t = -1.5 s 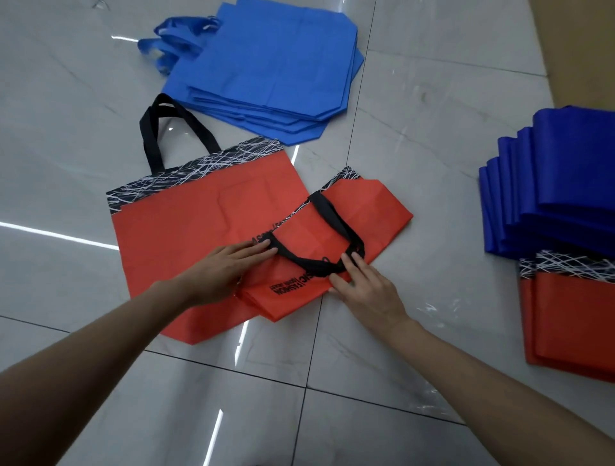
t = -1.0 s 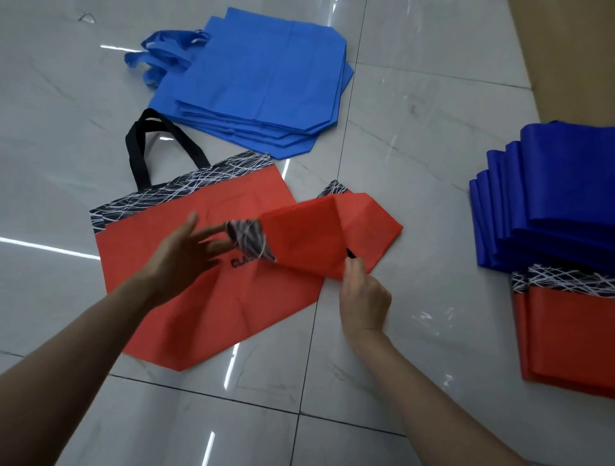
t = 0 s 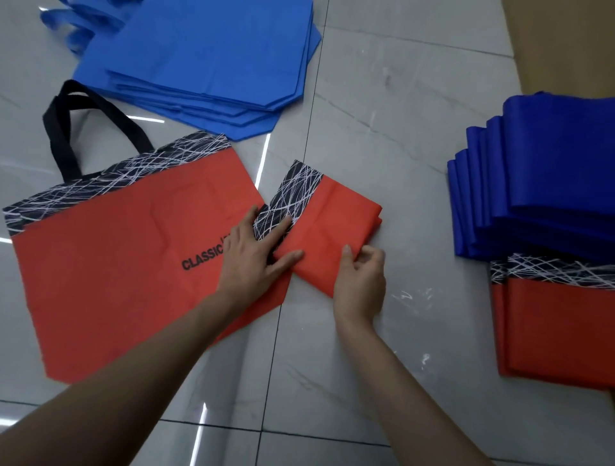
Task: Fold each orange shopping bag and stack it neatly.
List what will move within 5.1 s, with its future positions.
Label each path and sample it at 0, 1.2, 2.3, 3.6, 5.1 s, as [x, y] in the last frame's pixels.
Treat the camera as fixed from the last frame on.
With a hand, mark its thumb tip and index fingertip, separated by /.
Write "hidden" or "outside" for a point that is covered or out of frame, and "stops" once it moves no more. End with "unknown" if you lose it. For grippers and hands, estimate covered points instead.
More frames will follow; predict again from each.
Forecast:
orange shopping bag with black handles: [322, 226] [324, 241] [321, 243] [559, 320] [537, 321]
left hand: [298, 249]/[287, 219] [312, 257]/[290, 230] [317, 253]/[301, 225] [552, 343]/[531, 288] [554, 345]/[513, 283]
right hand: [349, 247]/[359, 250] [323, 224]/[320, 200] [342, 247]/[351, 217] [569, 323]/[585, 286] [521, 314]/[522, 278]

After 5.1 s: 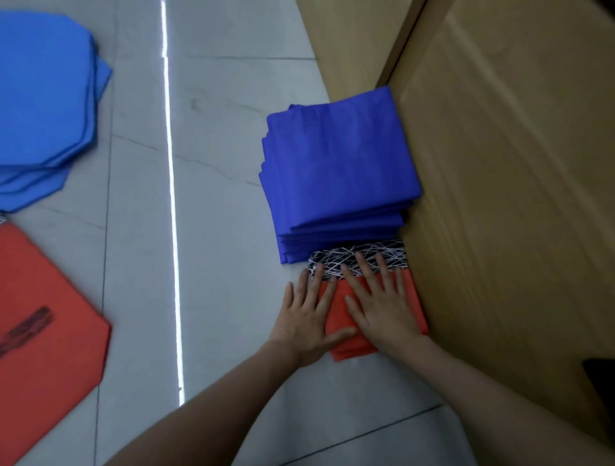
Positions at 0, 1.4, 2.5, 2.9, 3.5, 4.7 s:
orange shopping bag with black handles: [365, 298] [308, 302] stops
orange shopping bag with black handles: [38, 331] outside outside [17, 367] [32, 356] [30, 372]
left hand: [356, 325]/[334, 273] outside outside outside outside outside
right hand: [347, 299]/[345, 265] [48, 398]/[75, 377] [73, 287]/[100, 290] [106, 293]/[140, 283] outside/[2, 347] [83, 333]/[82, 292]

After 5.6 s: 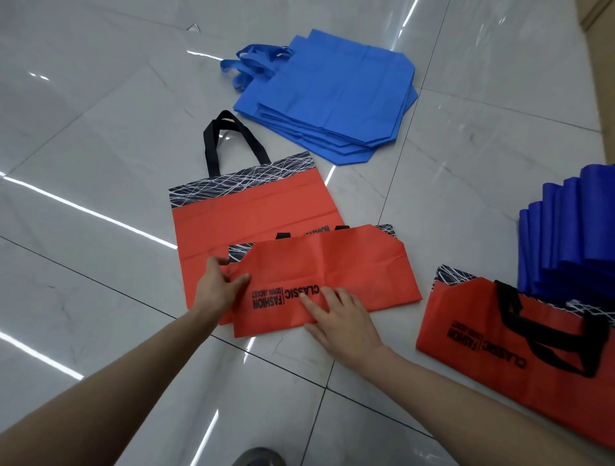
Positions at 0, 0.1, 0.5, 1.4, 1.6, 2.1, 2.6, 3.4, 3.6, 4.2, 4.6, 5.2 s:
orange shopping bag with black handles: [322, 279] [317, 284] [293, 328] [297, 352] [298, 353] [309, 332] [320, 305] [320, 290] [328, 284] [329, 289] [327, 275] [334, 245]
left hand: [249, 273]/[230, 264] [241, 273]/[227, 257] [241, 254]/[231, 236] [240, 301]/[233, 282] [244, 304]/[234, 278] [249, 295]/[245, 264] [257, 278]/[250, 252] [263, 269]/[250, 262] [272, 257]/[263, 243] [273, 263]/[266, 254] [262, 259]/[256, 258] [230, 237]/[257, 246]
right hand: [308, 322]/[308, 299] [305, 309]/[309, 293] [355, 272]/[339, 259] [331, 312]/[342, 310] [333, 311]/[347, 312] [345, 281]/[353, 258] [387, 217]/[388, 200] [372, 290]/[368, 261] [366, 258]/[375, 249] [342, 204]/[342, 177] [345, 309]/[332, 298] [331, 283]/[334, 278]

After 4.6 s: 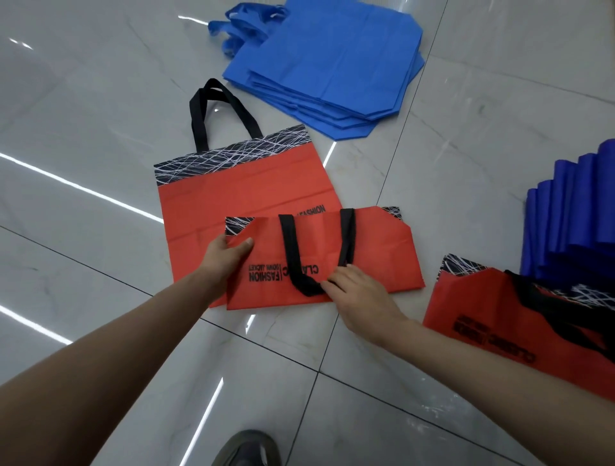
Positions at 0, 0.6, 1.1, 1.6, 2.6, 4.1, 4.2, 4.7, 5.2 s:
orange shopping bag with black handles: [533, 331] [533, 331] [533, 331] [533, 331] [533, 331] [568, 366] [565, 363] [512, 325] [500, 291]
orange shopping bag with black handles: [322, 258] [329, 226] [365, 214] [366, 224] [352, 244] [294, 230] stops
left hand: [253, 240]/[248, 239] [218, 217]/[248, 227] [339, 222]/[326, 199] [362, 235]/[347, 204] [342, 237]/[341, 215] [454, 277]/[446, 287] [454, 274]/[443, 284] [456, 270]/[445, 292] [441, 244]/[440, 250]
right hand: [340, 293]/[326, 281] [325, 266]/[329, 260] [363, 248]/[364, 250] [366, 223]/[361, 201] [374, 257]/[372, 229] [431, 352]/[473, 332] [436, 352]/[472, 328] [477, 303]/[454, 291] [477, 286]/[472, 278]

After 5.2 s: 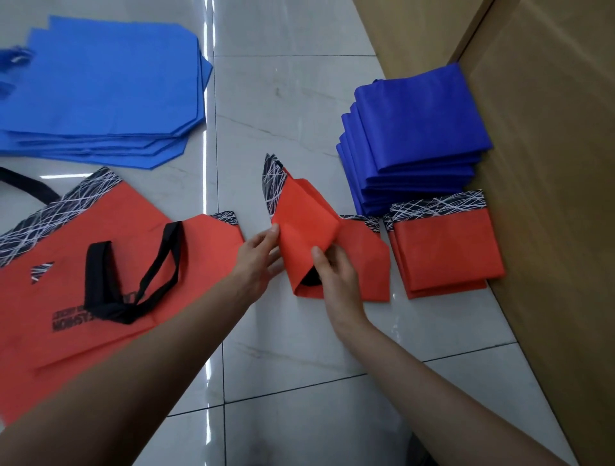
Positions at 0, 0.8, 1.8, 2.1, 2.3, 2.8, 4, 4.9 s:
orange shopping bag with black handles: [325, 245] [321, 242] [328, 289] [313, 294] [320, 274] [439, 244] [383, 259] [409, 276]
stack of folded orange bags: [445, 244] [445, 244] [445, 244] [445, 244] [445, 244] hidden [406, 274] [420, 283]
left hand: [279, 225]/[285, 229] [283, 225]/[285, 221] [311, 252]/[285, 253] [316, 252]/[295, 246] [339, 235]/[322, 216] [420, 216]/[389, 201] [386, 240]/[375, 245] [416, 235]/[389, 242]
right hand: [314, 248]/[311, 242] [347, 234]/[341, 229] [343, 270]/[359, 252] [337, 274]/[362, 261] [369, 265]/[374, 278] [520, 245]/[515, 243] [432, 256]/[422, 266] [456, 285]/[446, 287]

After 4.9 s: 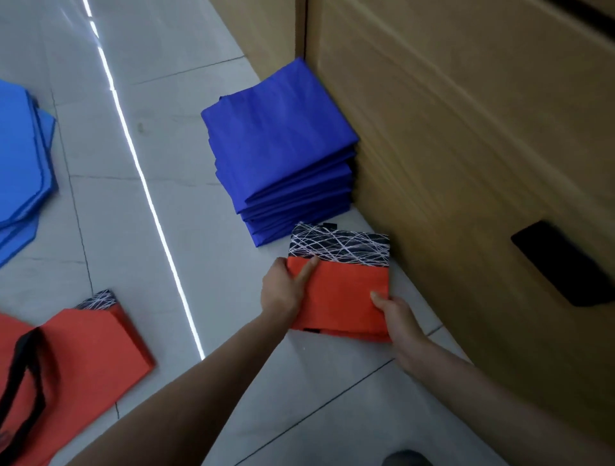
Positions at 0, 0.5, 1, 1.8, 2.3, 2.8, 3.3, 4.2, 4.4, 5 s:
orange shopping bag with black handles: [339, 282] [346, 267] [341, 254] [329, 236] stops
orange shopping bag with black handles: [62, 375] [62, 375] [62, 375] [62, 375] [83, 365] [138, 342] [143, 310] [212, 297] [212, 295] [207, 307]
stack of folded orange bags: [339, 296] [339, 278] [336, 269] [336, 274] stops
left hand: [315, 253]/[296, 263] [302, 246]/[268, 243] [315, 274]/[306, 250] [228, 316]/[234, 307] outside outside outside [138, 306]/[120, 287] [142, 308]/[129, 280] [146, 325]/[136, 306]
right hand: [371, 290]/[366, 291] [362, 298]/[359, 305] [345, 279]/[337, 293] [260, 330]/[266, 326] [73, 353]/[76, 324] [72, 426]/[69, 404] [97, 411]/[102, 385] [170, 294]/[181, 268] [171, 309]/[180, 282] [165, 318]/[173, 285]

